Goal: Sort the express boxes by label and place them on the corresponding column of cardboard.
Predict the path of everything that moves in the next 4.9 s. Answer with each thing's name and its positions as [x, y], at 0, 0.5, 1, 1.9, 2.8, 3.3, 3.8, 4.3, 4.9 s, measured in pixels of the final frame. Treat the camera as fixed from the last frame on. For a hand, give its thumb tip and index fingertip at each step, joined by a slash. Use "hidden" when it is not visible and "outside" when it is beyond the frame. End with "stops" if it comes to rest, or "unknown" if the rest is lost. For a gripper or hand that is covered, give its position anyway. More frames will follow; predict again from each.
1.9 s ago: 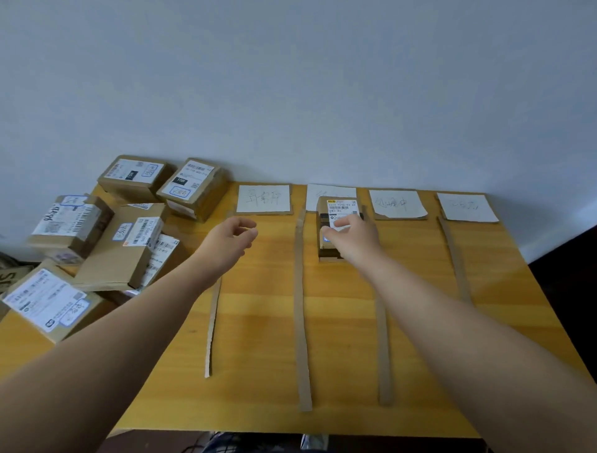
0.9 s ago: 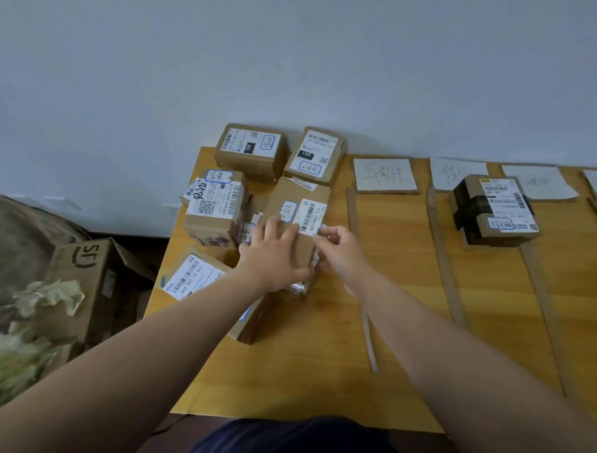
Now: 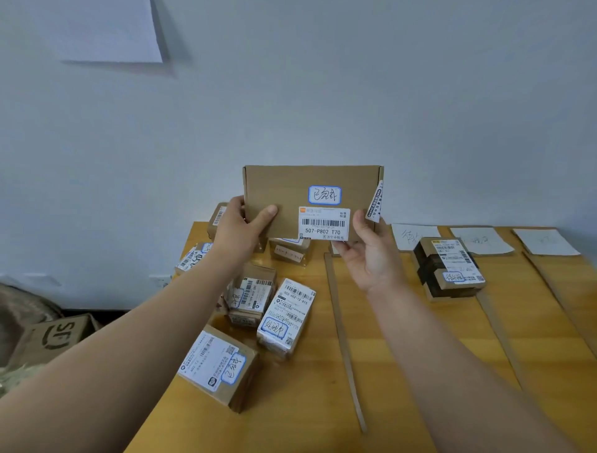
flat cardboard box with small barcode label: [312, 202] [316, 204] [414, 224] [571, 285] [587, 277] [595, 283] [568, 280] [570, 276] [569, 272]
left hand: [275, 206]/[251, 194] [276, 205]/[259, 199] [368, 213]/[354, 212] [546, 281]/[514, 277] [556, 267]/[542, 263] [571, 264]/[560, 264] [564, 262]/[553, 261] [566, 257]/[555, 255] [546, 257]/[535, 254]
right hand: [352, 214]/[357, 209] [355, 217]/[361, 217] [461, 241]/[463, 241] outside outside outside outside outside [595, 274]/outside

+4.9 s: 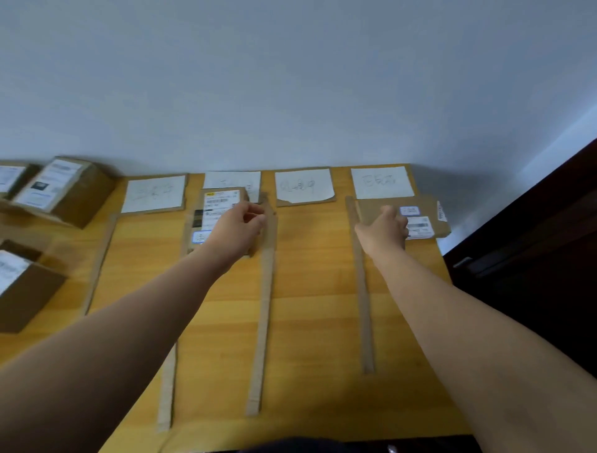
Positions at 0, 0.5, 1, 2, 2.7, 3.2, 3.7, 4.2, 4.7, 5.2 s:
cardboard box with full-face white label: [21, 288] [21, 288] [21, 288] [21, 288] [6, 247] outside outside [81, 215] [208, 221] [268, 229]
left hand: [262, 212]/[264, 208] [44, 255]/[55, 247] outside outside outside outside outside outside [117, 242]/[125, 230] [189, 221]/[197, 213]
right hand: [363, 226]/[382, 211] [172, 248]/[198, 223] [86, 255]/[107, 228] [13, 284]/[44, 285] outside/[3, 252] outside outside [48, 228]/[91, 229] [200, 231]/[225, 232] [269, 228]/[285, 235]

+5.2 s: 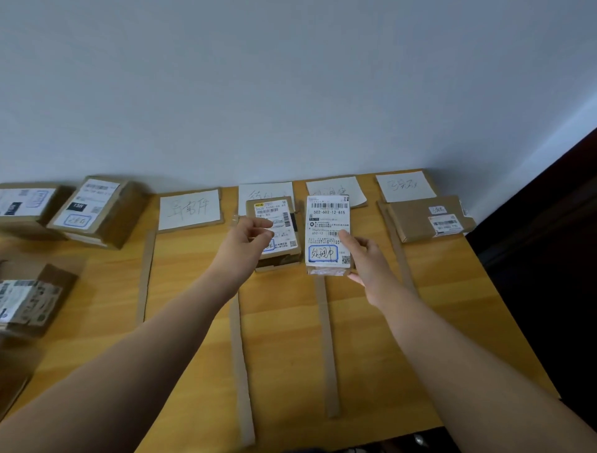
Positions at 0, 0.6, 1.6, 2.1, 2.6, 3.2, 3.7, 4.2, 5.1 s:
cardboard box with full-face white label: [328, 234] [354, 229] [353, 223] stops
small cardboard box with handwritten black digits: outside outside outside outside outside outside [15, 245] [54, 253] [107, 273]
left hand: [268, 230]/[273, 222] [305, 219]/[307, 212] [279, 229]/[275, 222] [159, 258]/[156, 239] outside outside outside outside [50, 267]/[61, 262]
right hand: [340, 232]/[346, 239] [367, 221]/[370, 227] [366, 209]/[369, 213] [243, 236]/[245, 231] [74, 271]/[77, 266] [33, 281]/[32, 277] outside/[30, 232] [32, 236]/[70, 225] [101, 256]/[107, 252]

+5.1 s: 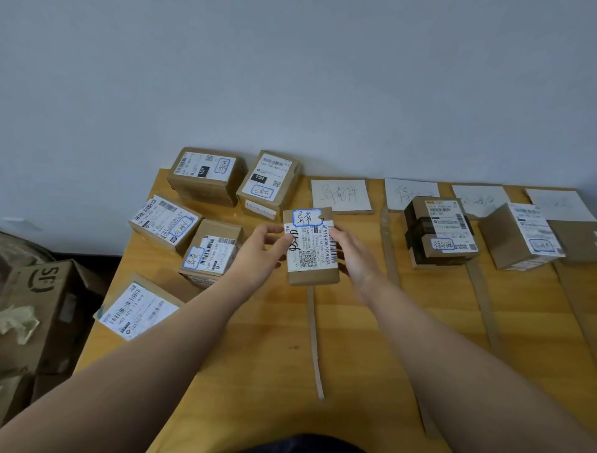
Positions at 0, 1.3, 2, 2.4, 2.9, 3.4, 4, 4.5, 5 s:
small cardboard box with handwritten black digits: [311, 246] [347, 232] stops
small cardboard box with two-barcode label: [212, 253] [212, 253] [212, 253] [212, 253] [212, 253] [227, 252] [238, 255] [224, 206] [229, 210]
left hand: [291, 233]/[285, 229] [305, 218]/[300, 217] [254, 230]/[250, 226] [178, 250]/[179, 238] [180, 256]/[180, 247] [222, 278]/[202, 241] [221, 289]/[213, 232] [176, 229]/[170, 163] [169, 205]/[165, 166]
right hand: [328, 230]/[321, 226] [354, 213]/[361, 220] [352, 224]/[363, 215] [285, 244]/[292, 230] [237, 271]/[248, 262] [234, 263]/[233, 267] [261, 252]/[272, 259] [239, 204]/[268, 197] [247, 214]/[274, 202]

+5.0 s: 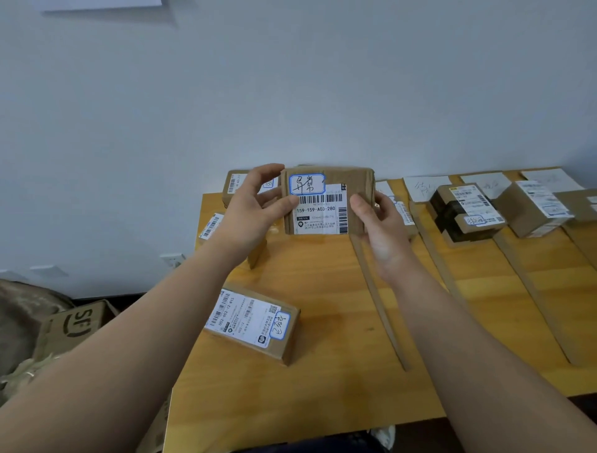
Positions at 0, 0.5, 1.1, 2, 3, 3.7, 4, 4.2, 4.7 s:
small cardboard box with two-barcode label: [327, 201] [361, 233] [411, 274] [407, 265] stops
long cardboard box with orange side and green corner mark: [250, 321] [250, 321] [250, 321] [250, 321] [250, 321] [288, 337] [293, 291] [305, 243] [401, 181]
left hand: [295, 197]/[284, 168] [333, 227]/[326, 204] [370, 255]/[366, 253] [367, 255]/[358, 252] [257, 301]/[250, 283] [271, 331]/[249, 302] [277, 287]/[261, 250] [295, 267]/[270, 225] [369, 216]/[358, 179]
right hand: [348, 200]/[357, 192] [385, 231]/[384, 224] [432, 263]/[436, 265] [426, 247]/[443, 258] [349, 298]/[346, 297] [319, 333]/[331, 316] [332, 305]/[337, 301] [338, 274]/[338, 268] [420, 218]/[414, 210]

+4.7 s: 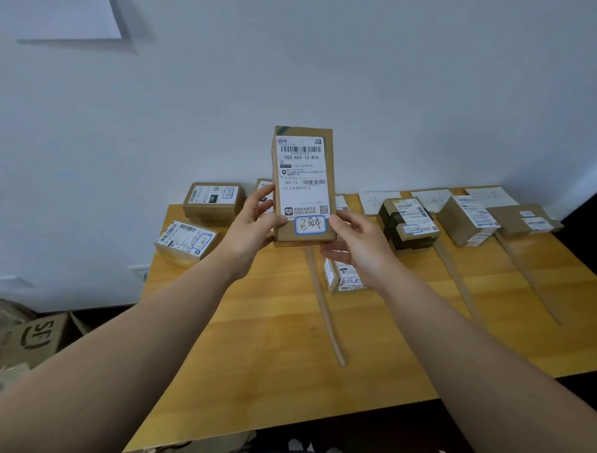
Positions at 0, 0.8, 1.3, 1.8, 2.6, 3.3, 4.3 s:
long cardboard box with orange side and green corner mark: [304, 185] [340, 192] [396, 218] [490, 242] [548, 246] [545, 265] [528, 258]
left hand: [285, 216]/[278, 184] [335, 217]/[317, 196] [382, 234]/[374, 222] [496, 247]/[480, 243] [523, 228]/[518, 228] [542, 236]/[533, 234] [539, 230]/[530, 228]
right hand: [329, 218]/[327, 212] [368, 212]/[365, 212] [420, 224]/[410, 232] [523, 229]/[505, 239] [581, 229]/[570, 237] [579, 246]/[574, 250] [588, 235]/[585, 237]

